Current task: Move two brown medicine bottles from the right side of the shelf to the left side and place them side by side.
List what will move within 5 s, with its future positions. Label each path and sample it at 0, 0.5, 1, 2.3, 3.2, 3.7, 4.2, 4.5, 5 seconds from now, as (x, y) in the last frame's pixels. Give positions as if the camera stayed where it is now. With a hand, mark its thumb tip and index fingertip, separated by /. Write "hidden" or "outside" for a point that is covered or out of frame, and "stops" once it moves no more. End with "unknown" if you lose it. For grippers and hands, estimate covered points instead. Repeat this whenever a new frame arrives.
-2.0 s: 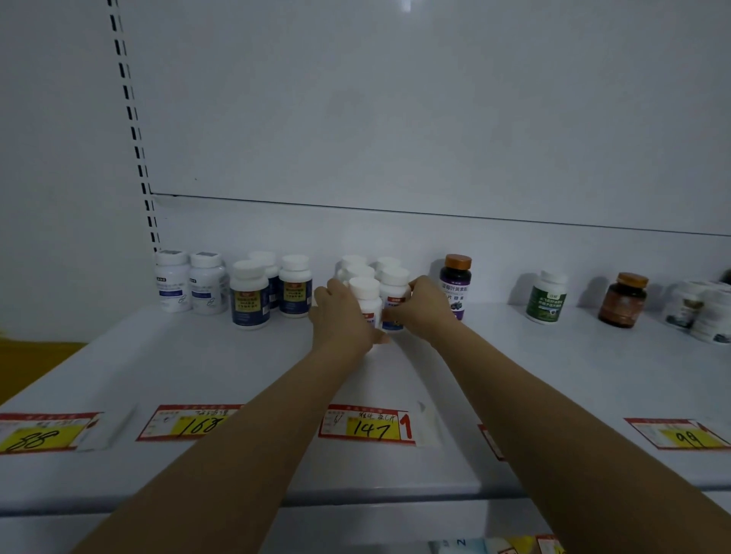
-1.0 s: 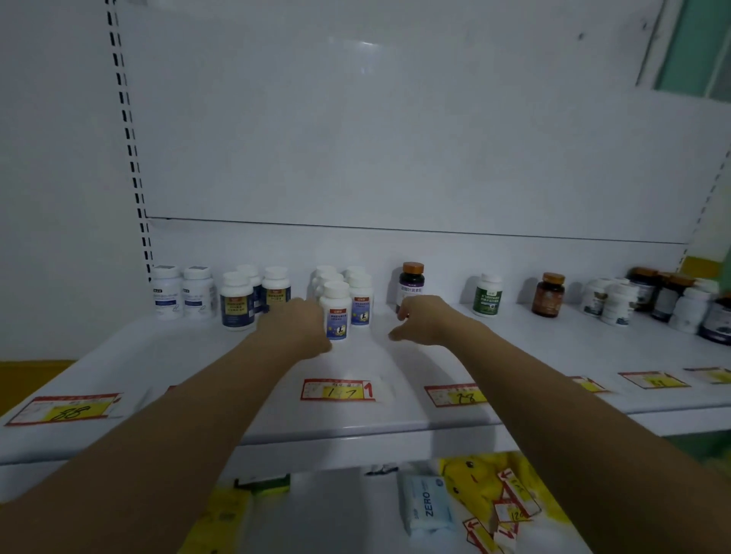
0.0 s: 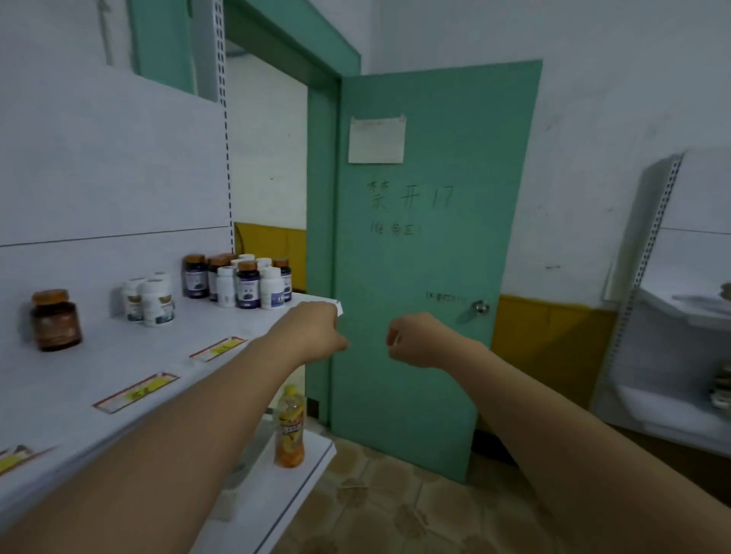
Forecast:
dark bottle with purple label and orange cap: (248, 286) (248, 286) (248, 286) (262, 280) (255, 296) (93, 431) hidden hidden hidden
dark bottle with purple label and orange cap: (282, 280) (282, 280) (282, 280) (303, 265) (243, 287) (128, 365) hidden hidden hidden
left hand: (349, 340)/(333, 335) (367, 285)/(358, 283) (284, 246)/(278, 246) (268, 286)/(241, 271) (249, 300)/(239, 289) (122, 413)/(9, 445) unknown
right hand: (395, 344)/(394, 346) (389, 295)/(385, 294) (301, 274)/(291, 261) (307, 281)/(293, 262) (249, 301)/(219, 289) (130, 396)/(108, 376) unknown

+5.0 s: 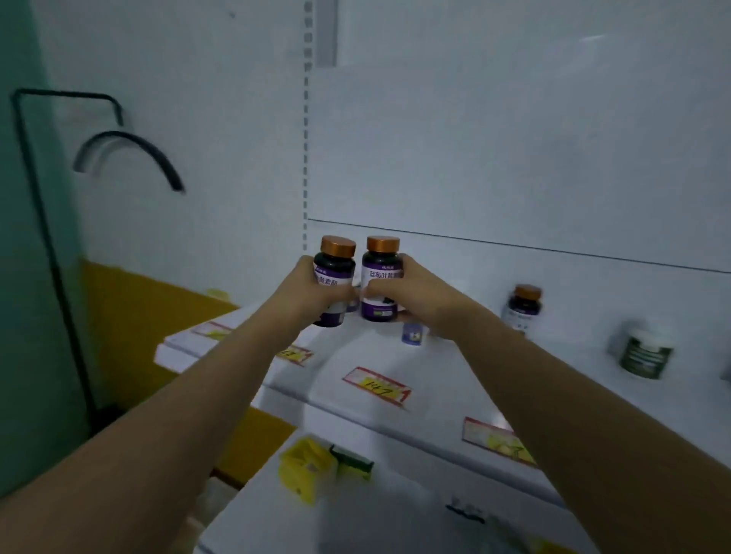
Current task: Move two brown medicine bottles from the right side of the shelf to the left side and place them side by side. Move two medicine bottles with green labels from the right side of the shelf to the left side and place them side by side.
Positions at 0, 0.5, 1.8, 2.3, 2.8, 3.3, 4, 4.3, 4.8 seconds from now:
dark bottle with purple label and orange cap: (332, 281) (531, 323) (534, 329) stops
dark bottle with purple label and orange cap: (380, 279) (590, 321) (568, 327) (561, 326) stops
left hand: (366, 290)/(348, 271) (560, 341)/(540, 312) (559, 349)/(528, 320) (558, 332)/(543, 298) outside unknown
right hand: (361, 293)/(364, 275) (567, 337)/(579, 311) (550, 340)/(571, 324) (603, 368)/(618, 355) outside unknown

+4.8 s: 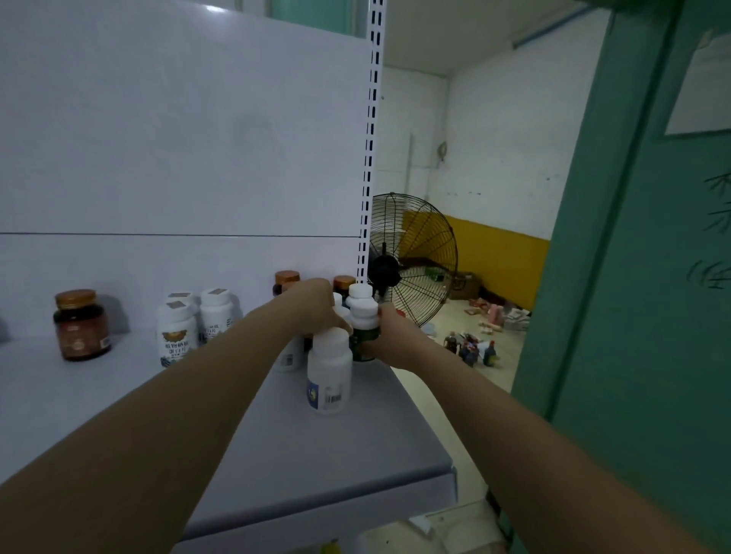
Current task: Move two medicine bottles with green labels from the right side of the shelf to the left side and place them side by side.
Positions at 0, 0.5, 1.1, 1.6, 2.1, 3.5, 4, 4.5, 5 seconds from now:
white bottle with green label: (339, 320) (323, 299) (128, 309) outside hidden outside outside outside outside
white bottle with green label: (364, 329) (374, 285) (197, 279) outside hidden outside outside outside outside
left hand: (356, 327)/(332, 311) (335, 264)/(328, 251) (132, 250)/(133, 258) outside unknown
right hand: (352, 344)/(370, 314) (359, 294)/(368, 258) (140, 288)/(176, 240) outside unknown

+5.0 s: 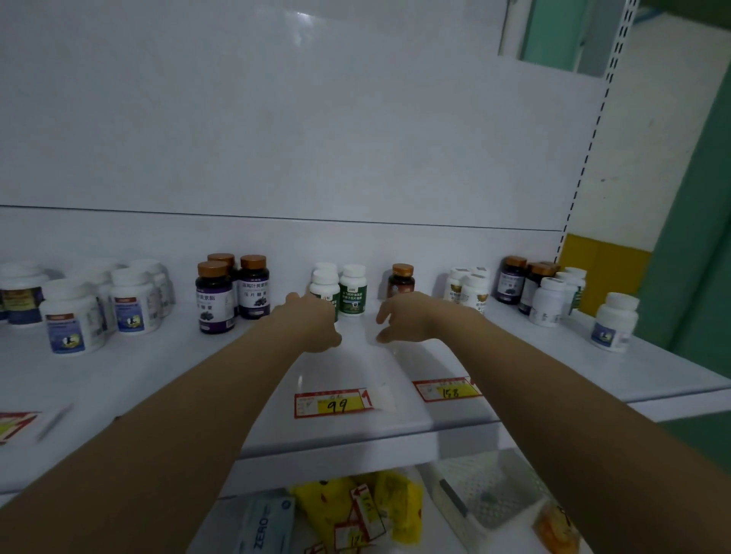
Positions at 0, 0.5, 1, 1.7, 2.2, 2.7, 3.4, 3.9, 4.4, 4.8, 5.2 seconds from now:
white bottle with green label: hidden hidden (562, 288) (562, 288) (562, 288) (561, 285) (630, 255) (680, 266) outside (558, 511) (284, 356)
white bottle with green label: (574, 288) (574, 288) (574, 288) (574, 288) (574, 288) (571, 287) (625, 251) (651, 252) (642, 316) (540, 399) (341, 313)
left hand: (337, 334)/(320, 323) (509, 348)/(481, 341) (703, 368)/(661, 352) (702, 316)/(675, 312) (594, 297)/(572, 285) (574, 292)/(551, 291) (642, 246)/(626, 238) (704, 228)/(667, 250) (724, 361)/(711, 341) (577, 468)/(526, 471) (339, 352)/(271, 330)
right hand: (374, 332)/(384, 323) (557, 356)/(562, 348) outside (707, 336)/(692, 323) (607, 302)/(595, 287) (579, 296)/(563, 280) (643, 251)/(607, 246) (676, 212)/(640, 242) (696, 345)/(615, 297) (572, 457)/(520, 402) (326, 346)/(319, 300)

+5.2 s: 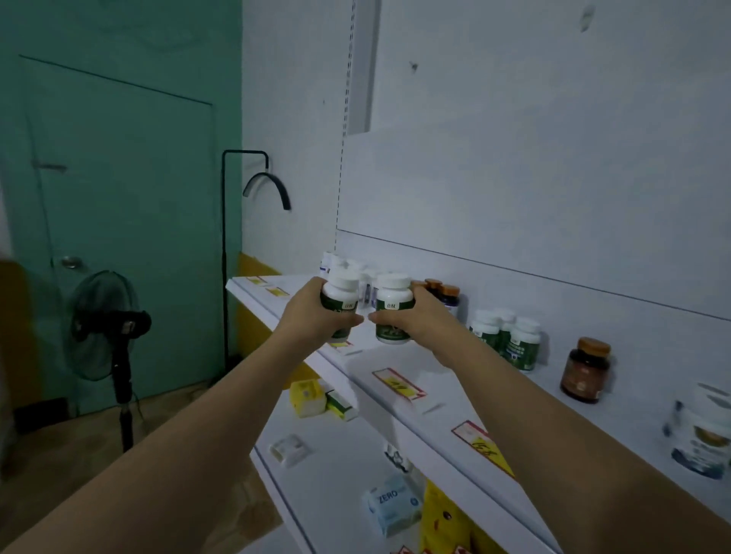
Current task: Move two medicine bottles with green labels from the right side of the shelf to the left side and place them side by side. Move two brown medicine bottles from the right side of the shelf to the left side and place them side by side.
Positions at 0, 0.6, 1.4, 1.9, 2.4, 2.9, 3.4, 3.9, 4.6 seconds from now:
white bottle with green label: (339, 304) (448, 316) (480, 342) (484, 345) (474, 338) stops
white bottle with green label: (393, 307) (498, 334) (523, 356) (513, 351) (508, 347) stops
left hand: (364, 318)/(342, 291) (456, 339)/(455, 319) (485, 361)/(480, 344) (483, 360)/(482, 347) (476, 356)/(472, 323) (544, 434)/(556, 413) outside outside outside
right hand: (365, 314)/(382, 293) (469, 335)/(484, 329) (501, 349)/(530, 359) (493, 358)/(504, 358) (499, 366)/(527, 362) (589, 469)/(638, 491) unknown

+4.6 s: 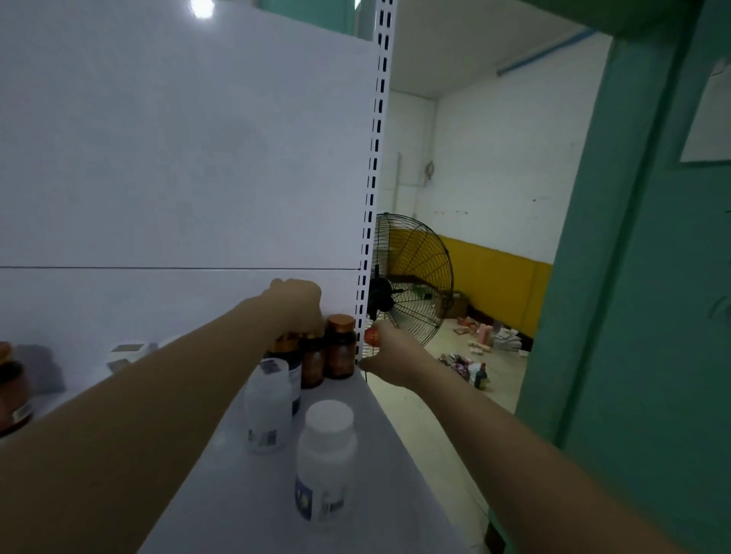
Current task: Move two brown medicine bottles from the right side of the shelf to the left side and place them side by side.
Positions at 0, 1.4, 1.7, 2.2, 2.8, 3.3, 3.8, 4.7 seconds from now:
brown bottle with copper label: (311, 356) (284, 243) outside hidden hidden hidden hidden outside
brown bottle with copper label: (339, 346) (340, 247) (170, 249) hidden hidden hidden hidden (19, 411)
left hand: (323, 326)/(306, 319) (301, 179)/(292, 210) outside/(71, 235) unknown
right hand: (358, 357)/(366, 335) (348, 207)/(316, 231) (148, 183)/(119, 234) unknown

